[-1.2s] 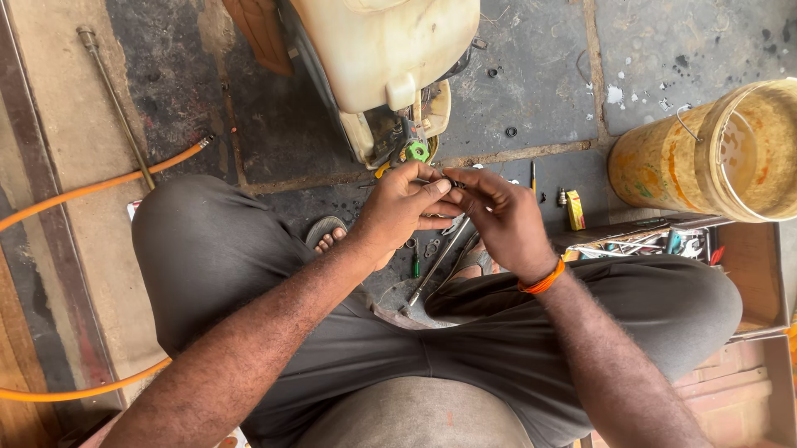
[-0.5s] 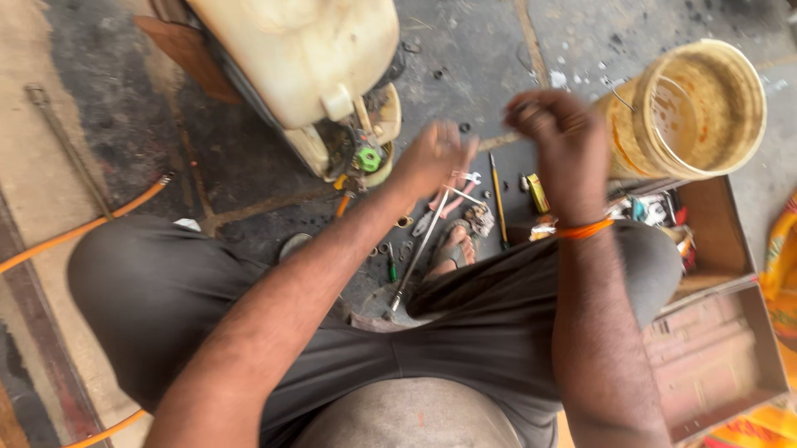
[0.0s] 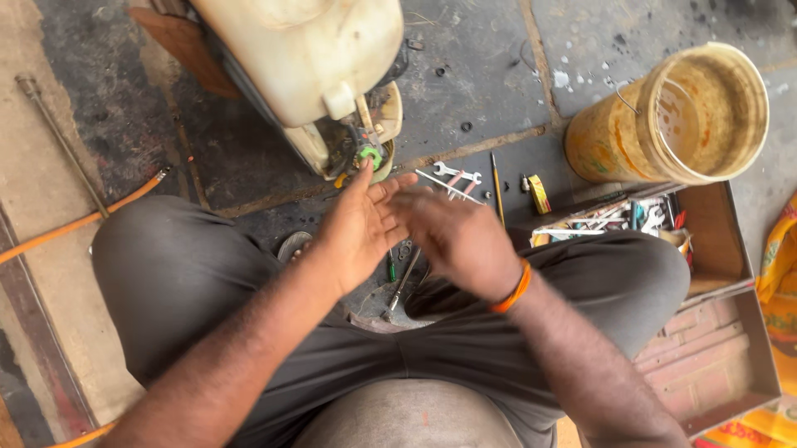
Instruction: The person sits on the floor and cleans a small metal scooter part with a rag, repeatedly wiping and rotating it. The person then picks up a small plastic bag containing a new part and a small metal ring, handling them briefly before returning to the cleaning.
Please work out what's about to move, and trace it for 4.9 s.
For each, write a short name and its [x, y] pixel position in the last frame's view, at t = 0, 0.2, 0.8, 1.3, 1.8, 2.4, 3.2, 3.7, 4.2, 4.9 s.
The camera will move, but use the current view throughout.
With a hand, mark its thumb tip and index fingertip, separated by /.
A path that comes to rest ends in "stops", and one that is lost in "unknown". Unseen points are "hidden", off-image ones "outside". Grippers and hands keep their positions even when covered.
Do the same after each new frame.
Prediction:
small metal valve part: hidden hidden [411, 202] [393, 196] [417, 198] [420, 196] [424, 197] [424, 202] [425, 203] [418, 205]
left hand: [372, 156]/[420, 177] [368, 158]/[427, 176] [349, 151]/[426, 163] [329, 146]/[416, 157] [398, 190]/[414, 197] [406, 196]/[416, 194] [407, 195]/[418, 188] [405, 196]/[417, 193] stops
right hand: [417, 229]/[402, 203] [396, 240]/[384, 208] [417, 197]/[415, 185] [392, 234]/[393, 206] [422, 211]/[420, 184] [433, 205]/[427, 189] [446, 203]/[441, 188] [450, 196]/[445, 188] [453, 199]/[448, 193] [441, 202]/[436, 194]

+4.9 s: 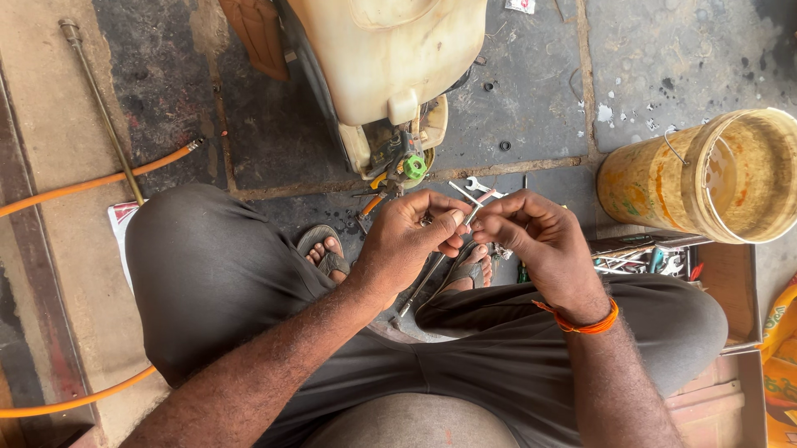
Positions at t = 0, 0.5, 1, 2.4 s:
right hand: [491, 228]/[486, 218] [501, 224]/[496, 214] [507, 221]/[505, 213] [499, 215]/[481, 206]

